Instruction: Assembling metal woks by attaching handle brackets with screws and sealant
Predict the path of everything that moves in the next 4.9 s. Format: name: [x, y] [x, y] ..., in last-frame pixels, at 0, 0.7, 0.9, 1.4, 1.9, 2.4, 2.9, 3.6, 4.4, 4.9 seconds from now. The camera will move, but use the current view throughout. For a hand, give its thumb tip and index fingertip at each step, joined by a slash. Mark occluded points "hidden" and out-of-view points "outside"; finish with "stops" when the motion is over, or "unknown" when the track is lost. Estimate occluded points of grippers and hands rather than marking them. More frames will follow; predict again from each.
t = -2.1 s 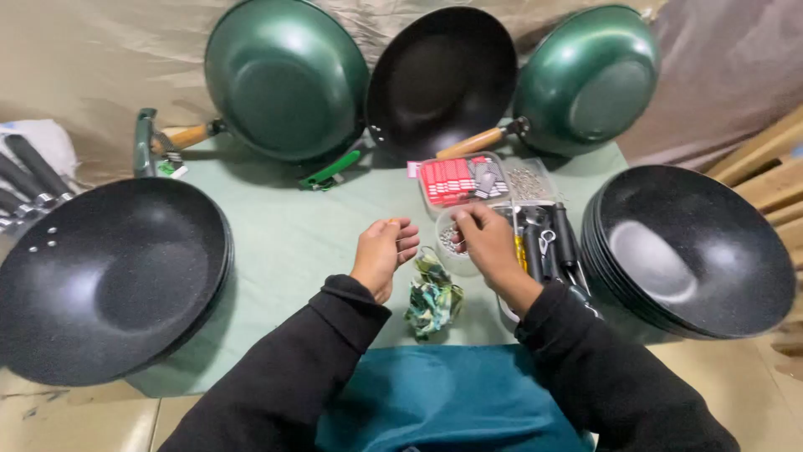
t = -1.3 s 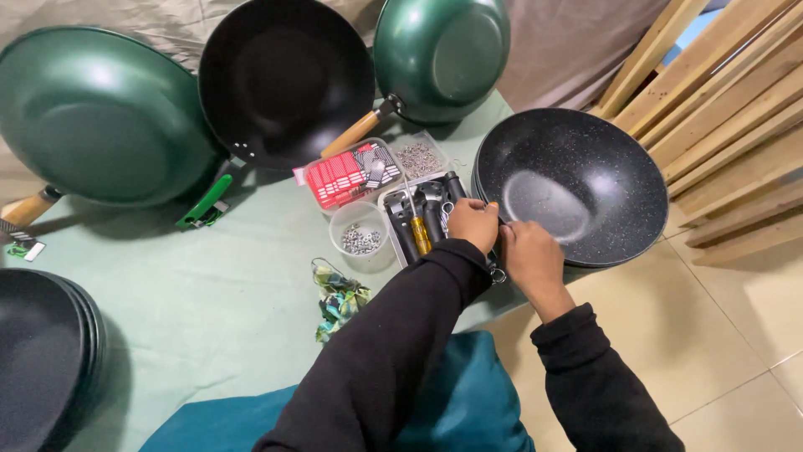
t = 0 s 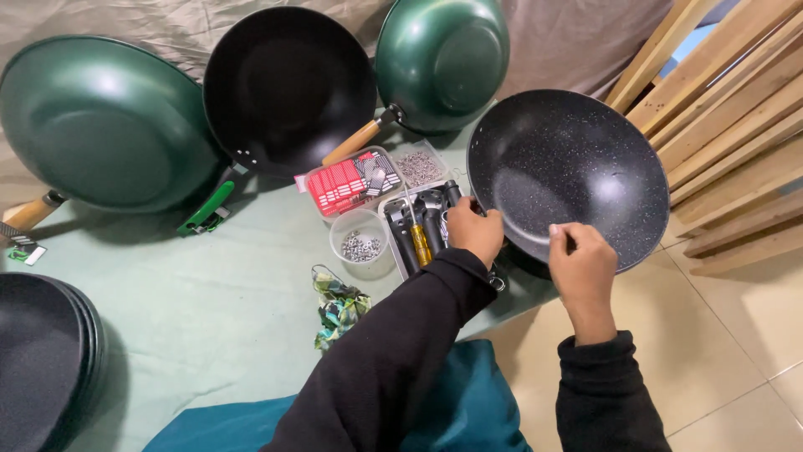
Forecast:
black speckled wok: [568, 180] [580, 181] [581, 183] [575, 176] [532, 165] [432, 161] [334, 182] [243, 265] [244, 281] [245, 276]
left hand: [492, 212]/[480, 205] [499, 226]/[486, 214] [498, 227]/[487, 215] [491, 228]/[479, 215] [459, 234]/[442, 220] [389, 249]/[370, 242] [326, 290]/[304, 288] [263, 356]/[247, 366] [256, 369]/[242, 373] [241, 350]/[215, 373]
right hand: [554, 227]/[558, 234] [575, 262]/[587, 273] [563, 259]/[577, 267] [556, 263]/[568, 268] [529, 256]/[546, 261] [459, 251]/[478, 243] [391, 264]/[408, 247] [317, 316]/[325, 298] [309, 325]/[318, 307] [319, 289]/[327, 303]

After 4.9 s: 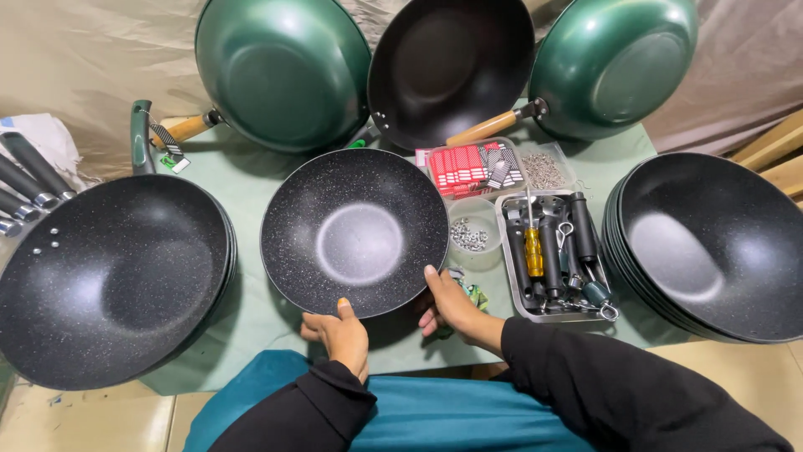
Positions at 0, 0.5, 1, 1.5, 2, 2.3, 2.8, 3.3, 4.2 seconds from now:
metal handle bracket: hidden hidden hidden [528, 205] [529, 204] [536, 200] [540, 191] [457, 176] [383, 223]
left hand: [339, 301]/[309, 315] [385, 295]/[324, 272] [516, 208]/[526, 201] [515, 195]/[529, 207] [513, 197]/[521, 205] [512, 201]/[520, 208] [539, 215]/[533, 190] [438, 186]/[434, 179] [385, 229]/[372, 203]
right hand: [428, 266]/[426, 280] [474, 249]/[465, 236] [572, 187]/[571, 183] [536, 205]/[532, 204] [538, 205]/[543, 195] [547, 202]/[549, 187] [553, 186]/[549, 171] [468, 186]/[470, 169] [394, 242]/[394, 250]

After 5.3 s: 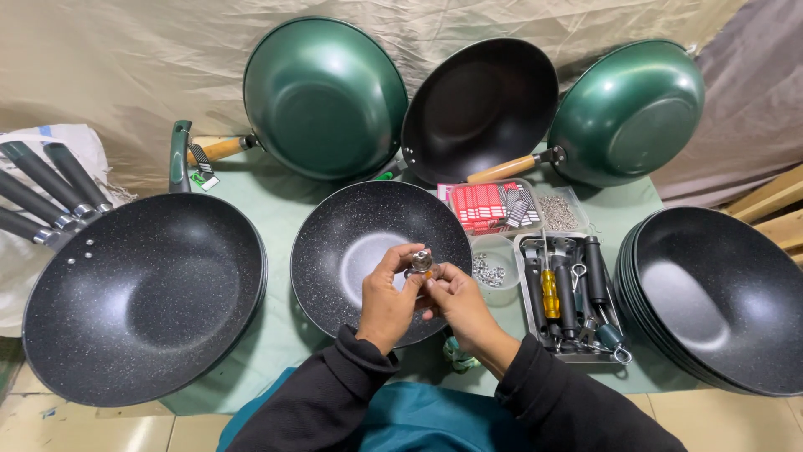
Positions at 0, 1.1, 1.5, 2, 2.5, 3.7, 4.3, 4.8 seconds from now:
left hand: [428, 271]/[424, 247] [400, 250]/[388, 244] [413, 264]/[414, 260] [422, 259]/[424, 251] [420, 263]/[421, 257] [420, 268]/[409, 252] [418, 258]/[403, 246] [403, 249]/[392, 240]
right hand: [425, 280]/[424, 279] [445, 253]/[430, 255] [434, 263]/[434, 258] [439, 253]/[439, 253] [438, 256]/[438, 255] [442, 257]/[442, 251] [449, 252]/[444, 253] [420, 265]/[420, 262]

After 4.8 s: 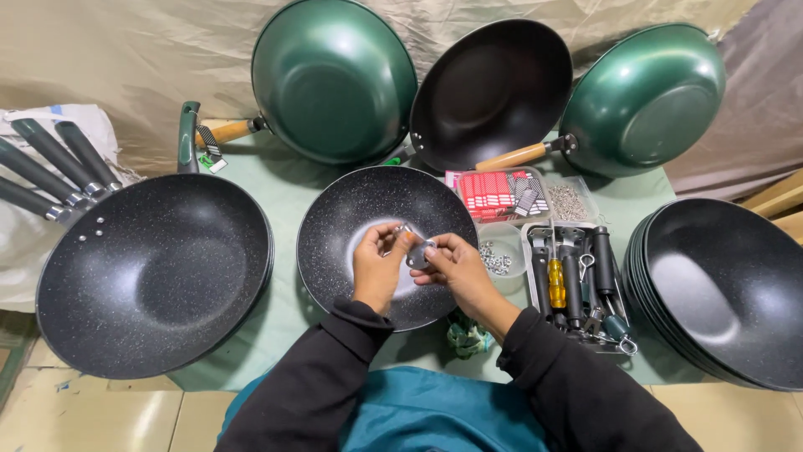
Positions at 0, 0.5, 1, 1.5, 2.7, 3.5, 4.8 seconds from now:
metal handle bracket: [415, 249] [343, 240] [308, 251] [303, 254] [319, 262] [289, 283] [286, 276]
left hand: [410, 232]/[399, 224] [341, 213]/[331, 211] [306, 227]/[304, 224] [312, 261]/[308, 244] [316, 240]/[320, 244] [288, 281]/[279, 283] [295, 266]/[300, 270]
right hand: [427, 249]/[427, 246] [463, 245]/[467, 225] [478, 250]/[470, 234] [485, 246]/[475, 234] [480, 248]/[475, 241] stops

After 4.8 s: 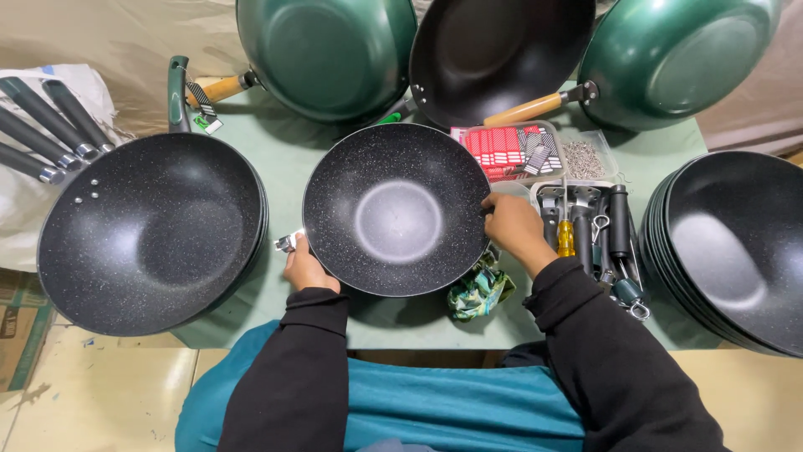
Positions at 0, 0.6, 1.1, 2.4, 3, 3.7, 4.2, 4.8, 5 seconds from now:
small silver screw: hidden hidden hidden hidden hidden [419, 204] [378, 210] [332, 217] [338, 217]
left hand: [297, 232]/[303, 236] [307, 230]/[306, 234] [308, 226]/[304, 230] [310, 227]/[306, 230] [310, 228]/[307, 230] [307, 233]/[311, 232] [309, 238]/[319, 241] [312, 237]/[315, 235] [313, 236]/[313, 233]
right hand: [490, 215]/[485, 207] [562, 169]/[553, 161] [514, 198]/[509, 196] [505, 207]/[504, 208] [509, 204]/[508, 204] [421, 206]/[422, 200] [321, 258]/[319, 255] [336, 217]/[330, 212] [340, 217]/[340, 212]

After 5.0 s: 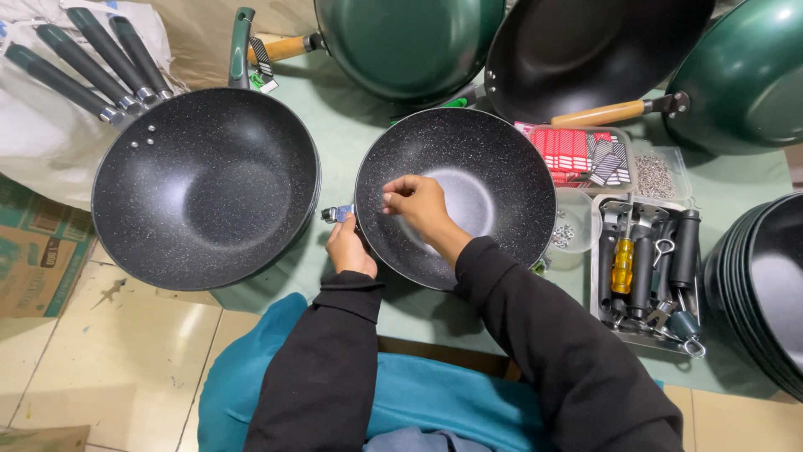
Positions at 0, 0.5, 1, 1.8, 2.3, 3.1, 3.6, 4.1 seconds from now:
small silver screw: [383, 196] [370, 206] [365, 206] [363, 206] [364, 210] hidden hidden hidden
left hand: [350, 212]/[350, 208] [349, 212]/[352, 208] [350, 213]/[351, 209] [351, 213]/[350, 209] [351, 219]/[355, 215] [343, 229]/[351, 231] [348, 228]/[338, 216] [355, 209]/[348, 199]
right hand: [384, 196]/[385, 191] [373, 206]/[370, 199] [369, 207]/[364, 199] [365, 206]/[365, 200] [366, 210]/[362, 203] [359, 227]/[365, 217] [359, 226]/[366, 215] [357, 227]/[364, 209]

